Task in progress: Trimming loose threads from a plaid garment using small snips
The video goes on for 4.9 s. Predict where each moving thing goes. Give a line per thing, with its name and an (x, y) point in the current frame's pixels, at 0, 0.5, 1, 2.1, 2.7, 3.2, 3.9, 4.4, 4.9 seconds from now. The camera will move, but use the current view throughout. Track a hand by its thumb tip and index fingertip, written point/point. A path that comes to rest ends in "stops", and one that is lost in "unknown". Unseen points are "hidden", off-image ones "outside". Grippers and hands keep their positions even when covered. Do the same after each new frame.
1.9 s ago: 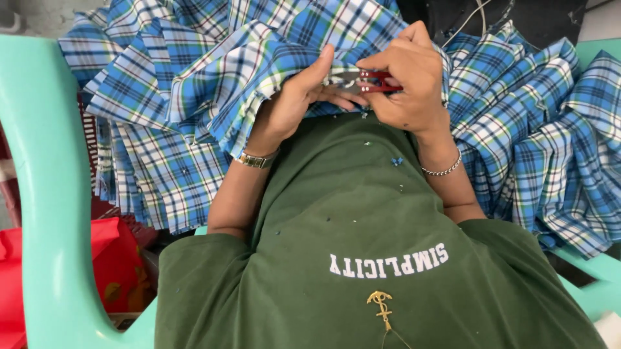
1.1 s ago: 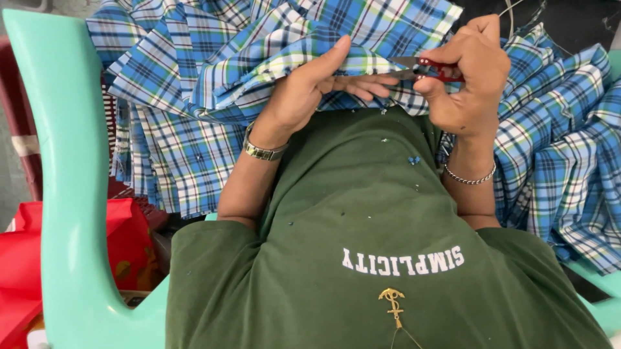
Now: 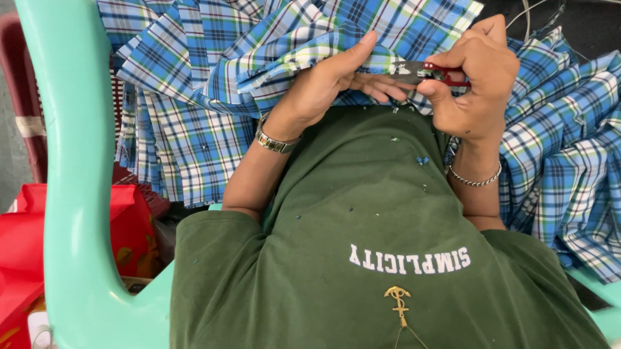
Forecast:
red-handled thread snips: (434, 72) (435, 73) (441, 76) (427, 74) (420, 77) (414, 75) (423, 78) (442, 64) (429, 67)
left hand: (372, 45)/(408, 84) (372, 39)/(411, 88) (373, 41)/(412, 87) (377, 42)/(407, 94) (378, 43)/(409, 94) (379, 42)/(410, 94) (362, 61)/(380, 29) (356, 35)/(398, 62) (365, 40)/(402, 67)
right hand: (427, 99)/(432, 66) (425, 89)/(435, 68) (432, 90)/(445, 72) (418, 98)/(432, 67) (412, 97)/(423, 72) (406, 99)/(419, 70) (431, 53)/(421, 67) (434, 84)/(441, 61) (420, 84)/(426, 64)

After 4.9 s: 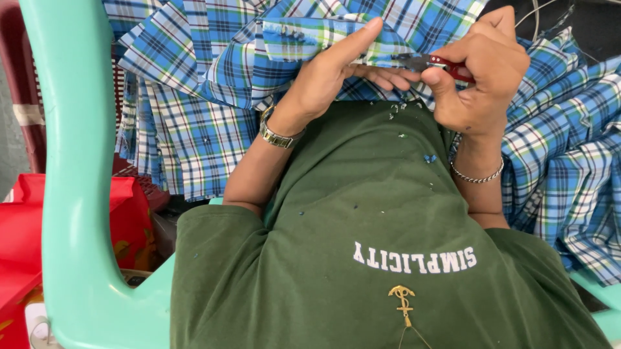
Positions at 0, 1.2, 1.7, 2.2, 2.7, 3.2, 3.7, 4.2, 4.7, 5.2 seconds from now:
red-handled thread snips: (439, 65) (433, 69) (432, 68) (427, 69) (455, 52) (448, 63) (439, 59) (438, 59) (436, 63) (431, 64)
left hand: (377, 35)/(411, 64) (385, 39)/(414, 73) (387, 36)/(414, 64) (389, 36)/(416, 79) (388, 35)/(426, 76) (364, 57)/(376, 18) (366, 64)/(382, 27) (368, 70)/(382, 31) (367, 72)/(386, 35) (364, 73)/(388, 39)
right hand: (430, 82)/(436, 61) (424, 89)/(429, 64) (422, 85)/(430, 65) (418, 88)/(426, 64) (464, 68)/(442, 49) (431, 47)/(436, 60) (434, 83)/(438, 57) (434, 79)/(437, 59) (427, 87)/(433, 61) (422, 86)/(429, 59)

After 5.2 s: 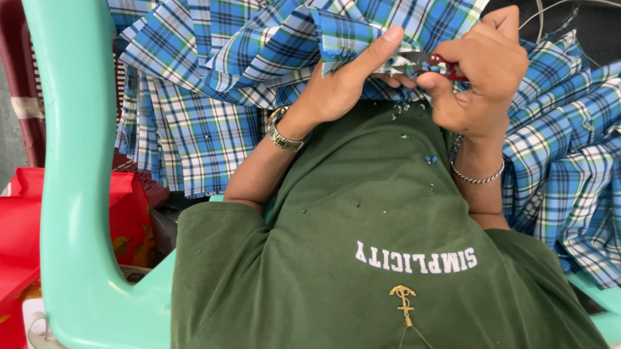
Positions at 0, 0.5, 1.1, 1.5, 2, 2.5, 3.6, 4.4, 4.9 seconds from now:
left hand: (368, 73)/(393, 39) (380, 66)/(396, 30) (397, 40)/(417, 77) (394, 45)/(408, 28) (373, 66)/(387, 32) (379, 64)/(397, 31) (383, 64)/(407, 45) (380, 69)/(398, 42) (379, 74)/(399, 40)

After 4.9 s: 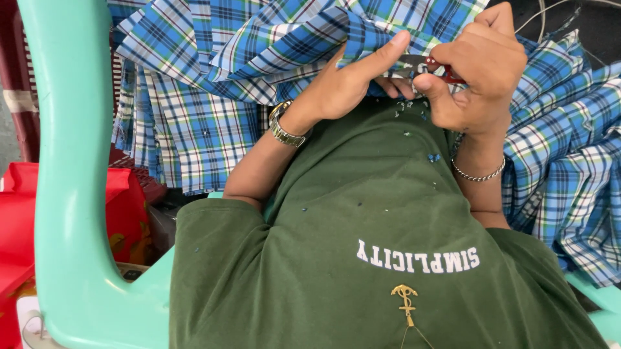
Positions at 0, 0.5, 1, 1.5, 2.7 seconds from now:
left hand: (381, 71)/(403, 38) (391, 25)/(402, 57) (399, 31)/(399, 69) (400, 37)/(387, 74) (390, 47)/(388, 59)
right hand: (422, 90)/(432, 64) (429, 81)/(436, 61) (429, 86)/(433, 65) (436, 89)/(439, 67) (429, 90)/(434, 76)

